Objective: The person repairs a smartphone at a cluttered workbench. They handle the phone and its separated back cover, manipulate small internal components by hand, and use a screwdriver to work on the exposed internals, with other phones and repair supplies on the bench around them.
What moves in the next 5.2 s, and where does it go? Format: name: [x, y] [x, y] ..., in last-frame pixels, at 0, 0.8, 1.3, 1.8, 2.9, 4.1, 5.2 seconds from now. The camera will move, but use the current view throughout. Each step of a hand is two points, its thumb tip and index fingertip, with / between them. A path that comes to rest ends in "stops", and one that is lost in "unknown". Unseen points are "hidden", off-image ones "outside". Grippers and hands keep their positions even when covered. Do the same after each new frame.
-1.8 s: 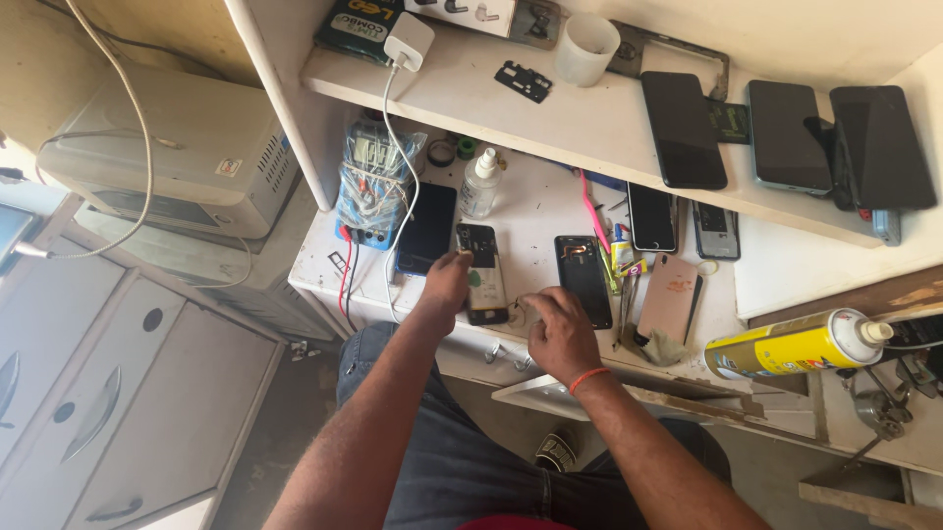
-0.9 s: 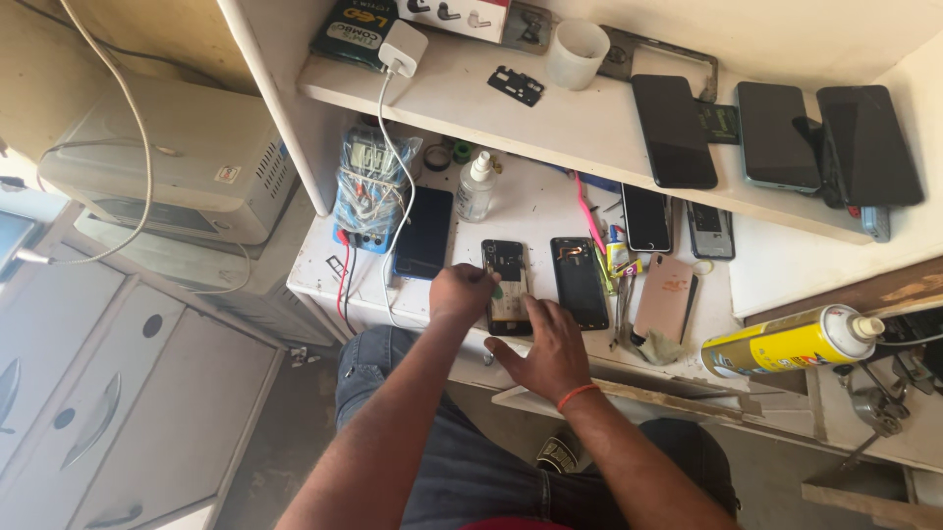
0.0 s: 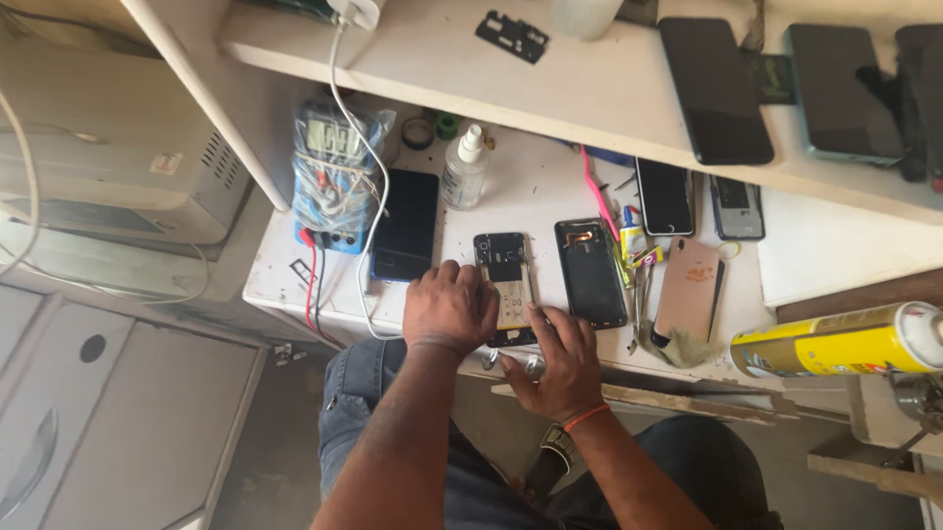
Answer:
left hand: [490, 289]/[471, 291] [483, 298]/[476, 285] [485, 301]/[472, 288] [483, 299]/[469, 290] [490, 299]/[476, 252] [487, 298]/[475, 265] [481, 297]/[470, 268]
right hand: [506, 358]/[534, 307] [526, 344]/[538, 310] [533, 337]/[535, 313] [530, 340]/[534, 316] [530, 342]/[536, 331] [529, 344]/[542, 348] [617, 266]/[624, 270]

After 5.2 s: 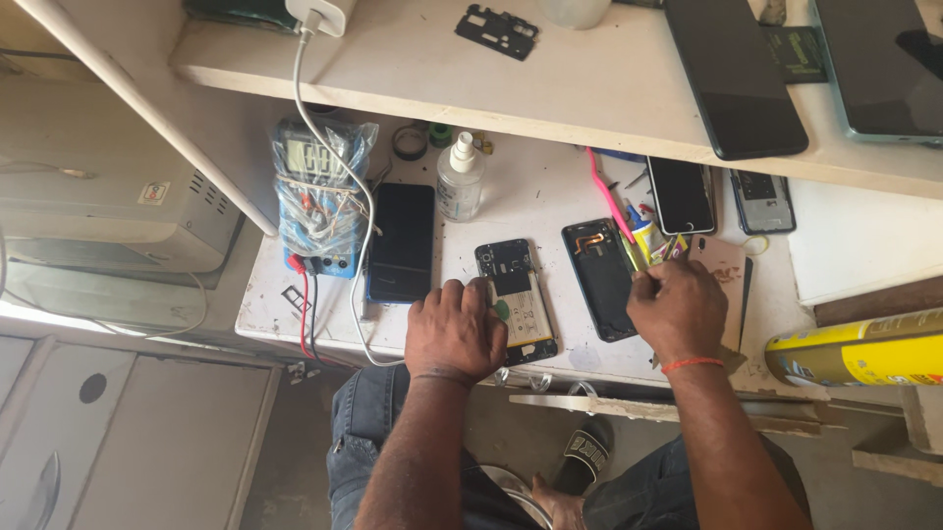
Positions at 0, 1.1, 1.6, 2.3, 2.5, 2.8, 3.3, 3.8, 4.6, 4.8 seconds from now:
yellow-green precision screwdriver: [635, 258] [615, 309] [549, 341] [595, 274] [569, 246] [556, 249] [551, 250] [524, 242] stops
right hand: [642, 275]/[650, 279] [585, 320]/[581, 319] [545, 353]/[543, 340] [596, 272]/[573, 269] [554, 252]/[596, 217] [545, 254]/[586, 220] [544, 256]/[578, 224] [512, 242]/[531, 209] [537, 248]/[529, 213] [527, 254]/[523, 205]

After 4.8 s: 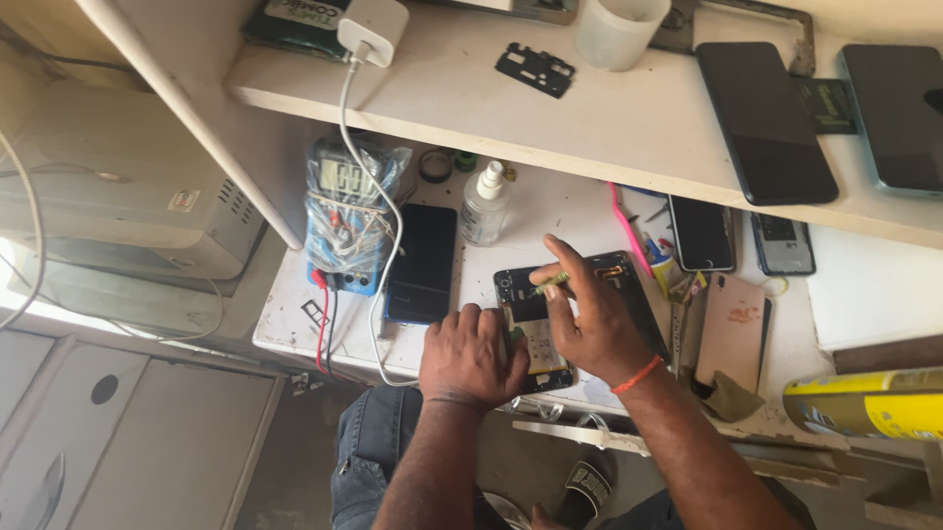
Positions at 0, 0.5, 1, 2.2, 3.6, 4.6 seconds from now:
yellow-green precision screwdriver: [550, 283] [533, 278] [516, 264] [561, 266] [554, 272] [569, 276]
left hand: [521, 343]/[492, 323] [522, 345]/[493, 323] [521, 345]/[491, 325] [518, 339]/[492, 324] [512, 339]/[490, 326] [514, 341]/[495, 300]
right hand: [552, 288]/[551, 239] [516, 285]/[533, 241] [538, 282]/[521, 236] [552, 269]/[572, 227] [547, 274]/[566, 227] [572, 278]/[586, 234]

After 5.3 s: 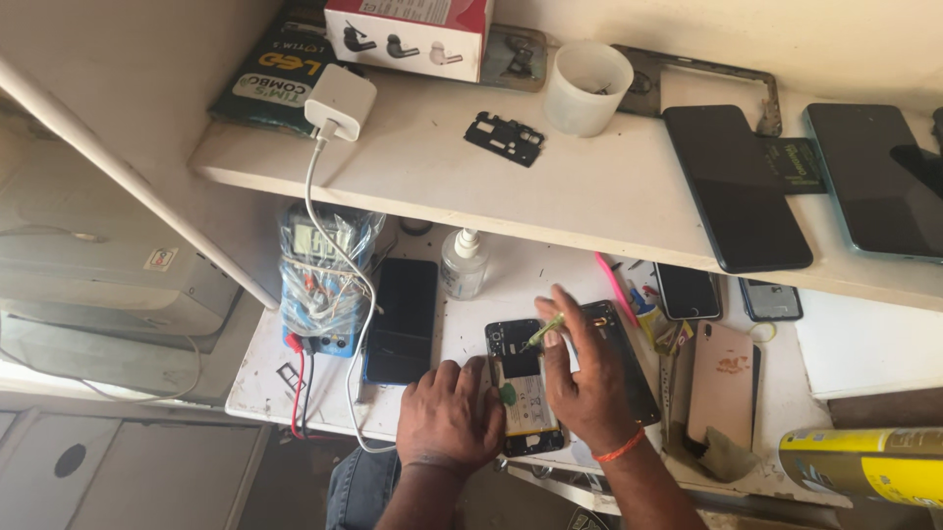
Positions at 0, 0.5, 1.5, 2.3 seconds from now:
left hand: [495, 397]/[477, 362] [492, 397]/[476, 360] [497, 400]/[484, 384] [494, 401]/[481, 385]

